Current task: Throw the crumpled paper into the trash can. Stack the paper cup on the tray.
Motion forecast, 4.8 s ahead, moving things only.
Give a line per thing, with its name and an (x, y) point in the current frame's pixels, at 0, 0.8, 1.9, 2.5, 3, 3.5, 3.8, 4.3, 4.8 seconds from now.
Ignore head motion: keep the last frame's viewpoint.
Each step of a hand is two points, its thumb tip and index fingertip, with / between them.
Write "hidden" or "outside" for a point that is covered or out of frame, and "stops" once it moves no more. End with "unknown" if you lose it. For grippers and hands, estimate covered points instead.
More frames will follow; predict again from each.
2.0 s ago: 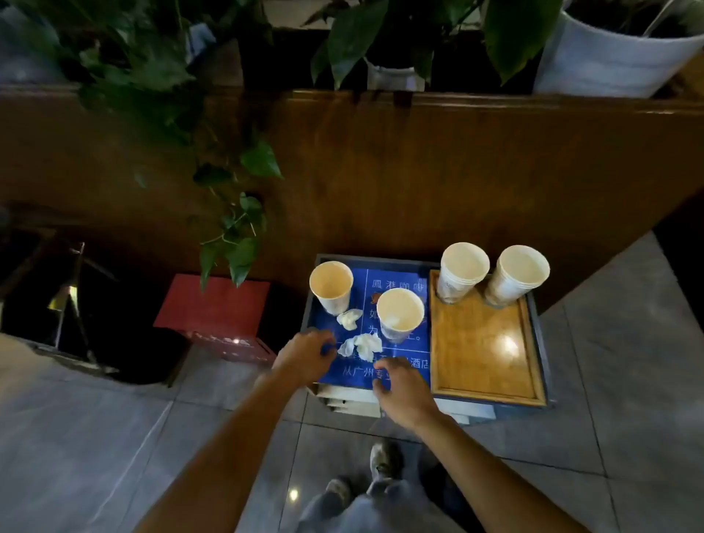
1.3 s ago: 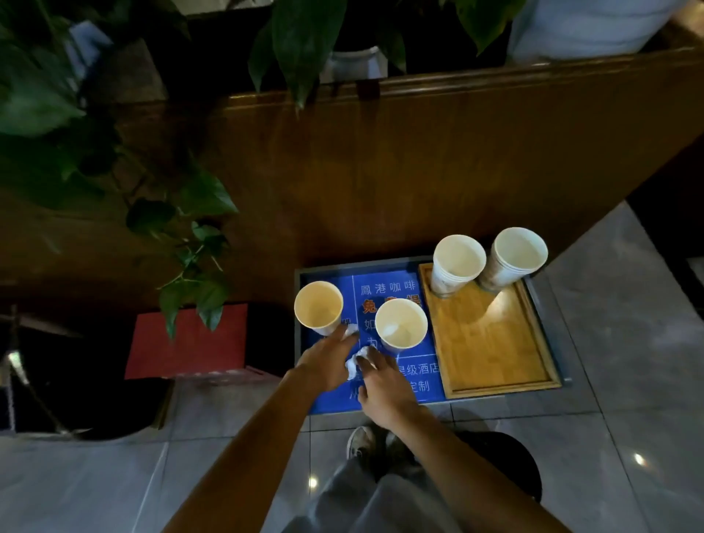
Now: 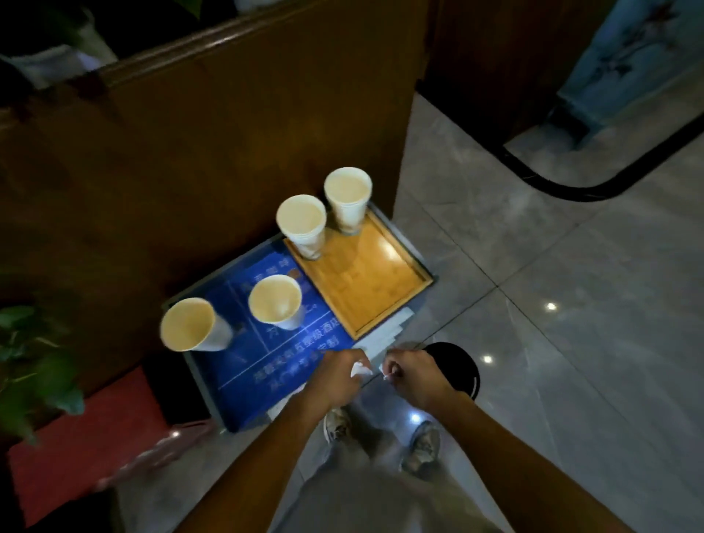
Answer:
small crumpled white paper: (360, 369) (469, 364) hidden (419, 390) (419, 390) (419, 390) (419, 390) hidden hidden
larger crumpled white paper: (389, 373) (505, 383) (434, 391) stops
left hand: (365, 372)/(371, 365) (474, 364)/(472, 364) (425, 380)/(422, 379) (441, 382)/(439, 382) (433, 437)/(427, 424) (427, 499)/(420, 501) (391, 496)/(390, 495) (341, 415)/(338, 399) (336, 297)/(327, 272)
right hand: (395, 378)/(389, 376) (514, 389)/(507, 381) (439, 390)/(440, 388) (458, 396)/(458, 395) (495, 457)/(499, 457) (505, 500)/(509, 506) (476, 477)/(487, 489) (408, 410)/(416, 411) (361, 289)/(366, 264)

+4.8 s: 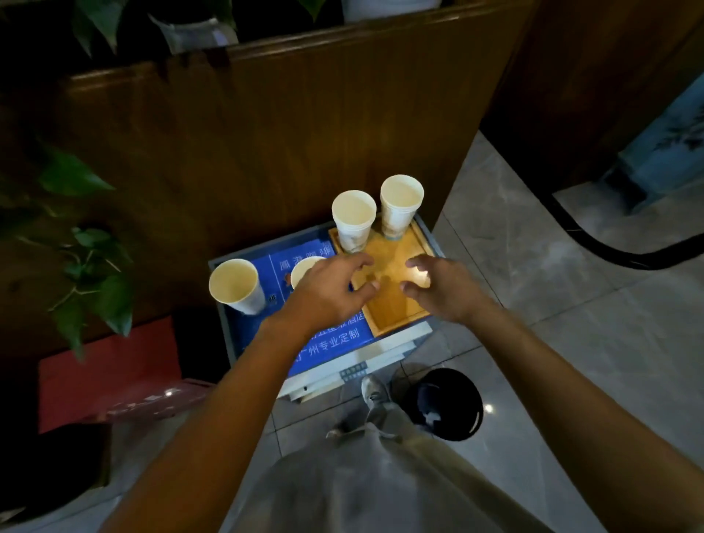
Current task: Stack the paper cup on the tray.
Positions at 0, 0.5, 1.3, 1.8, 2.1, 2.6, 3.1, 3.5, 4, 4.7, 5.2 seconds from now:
white paper cup: (238, 286) (238, 286) (238, 286) (238, 286) (238, 286) (238, 286) (238, 286) (238, 286) (263, 331) (277, 323) (275, 330)
white paper cup: (306, 271) (306, 271) (306, 271) (306, 271) (306, 271) (306, 271) (306, 271) (306, 271) (310, 321) stops
white printed paper cup: (353, 219) (362, 214) (355, 239) (343, 225) (309, 221) (223, 250) (246, 268) (252, 288) (261, 309) (275, 316) (274, 323)
white printed paper cup: (400, 204) (394, 205) (385, 219) (385, 214) (369, 201) (324, 230) (325, 261) (319, 278) (312, 298) (312, 309) (311, 309)
left hand: (379, 282)/(373, 258) (387, 199)/(376, 180) (369, 238)/(366, 195) (358, 224)/(352, 180) (317, 230)/(306, 177) (207, 284)/(186, 218) (231, 302)/(223, 251) (242, 311)/(233, 258) (249, 335)/(246, 284) (274, 348)/(267, 287) (267, 349)/(263, 296)
right hand: (399, 283)/(408, 262) (396, 189)/(398, 170) (390, 222)/(382, 184) (379, 218)/(383, 176) (356, 211)/(366, 160) (294, 259)/(303, 196) (299, 289)/(305, 237) (299, 303)/(301, 249) (296, 322)/(290, 269) (291, 341)/(288, 276) (306, 334)/(291, 279)

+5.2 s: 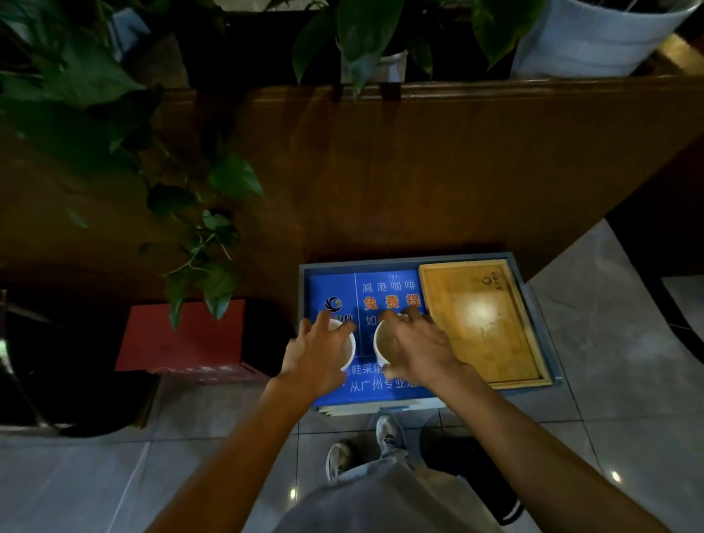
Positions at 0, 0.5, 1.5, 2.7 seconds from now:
white paper cup: (348, 355) (345, 348) (330, 275) (324, 280)
white paper cup: (382, 355) (382, 348) (358, 272) (359, 278)
white printed paper cup: (343, 344) (340, 336) (326, 260) (325, 255)
white printed paper cup: (385, 343) (385, 331) (360, 255) (356, 251)
left hand: (344, 378)/(352, 323) (343, 370)/(347, 314) (333, 290)/(330, 246) (326, 276)/(328, 233)
right hand: (386, 376)/(384, 314) (386, 364)/(381, 303) (357, 282)/(363, 237) (349, 269)/(356, 230)

